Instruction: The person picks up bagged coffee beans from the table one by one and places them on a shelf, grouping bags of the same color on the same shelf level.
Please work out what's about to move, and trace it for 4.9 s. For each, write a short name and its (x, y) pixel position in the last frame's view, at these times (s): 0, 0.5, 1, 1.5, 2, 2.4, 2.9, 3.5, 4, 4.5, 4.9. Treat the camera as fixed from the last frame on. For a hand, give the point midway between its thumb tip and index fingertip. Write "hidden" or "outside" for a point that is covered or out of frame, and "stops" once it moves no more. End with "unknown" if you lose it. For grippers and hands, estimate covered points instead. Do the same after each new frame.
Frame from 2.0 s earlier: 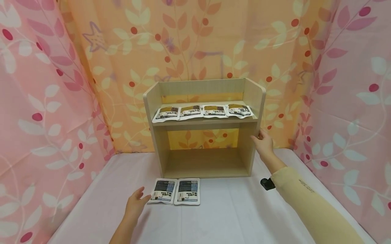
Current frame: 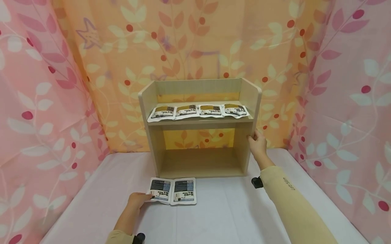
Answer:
white and blue coffee bag: hidden (159, 189) (160, 187) (164, 183) (168, 181) (172, 178) (173, 177) (174, 175) (174, 172) (174, 170) (174, 169)

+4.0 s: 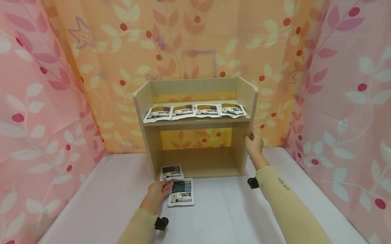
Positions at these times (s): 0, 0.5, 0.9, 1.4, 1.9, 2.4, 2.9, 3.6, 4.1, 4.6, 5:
left hand: (164, 181) (162, 178) (162, 179) (161, 178) (159, 179) (158, 181) (157, 186) (162, 193) (167, 196) (171, 196) (173, 197)

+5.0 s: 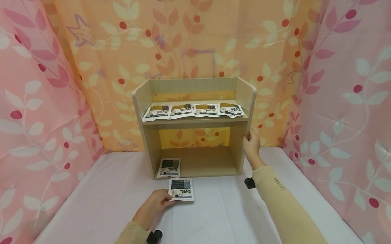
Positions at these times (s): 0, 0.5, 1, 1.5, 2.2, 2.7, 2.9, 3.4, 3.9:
white and blue coffee bag: (181, 189) (182, 189) (187, 183) (189, 179) (192, 176) (194, 174) (192, 172) (194, 170) (193, 168)
left hand: (171, 196) (171, 194) (176, 189) (179, 184) (181, 181) (183, 180) (183, 178) (184, 177) (185, 176)

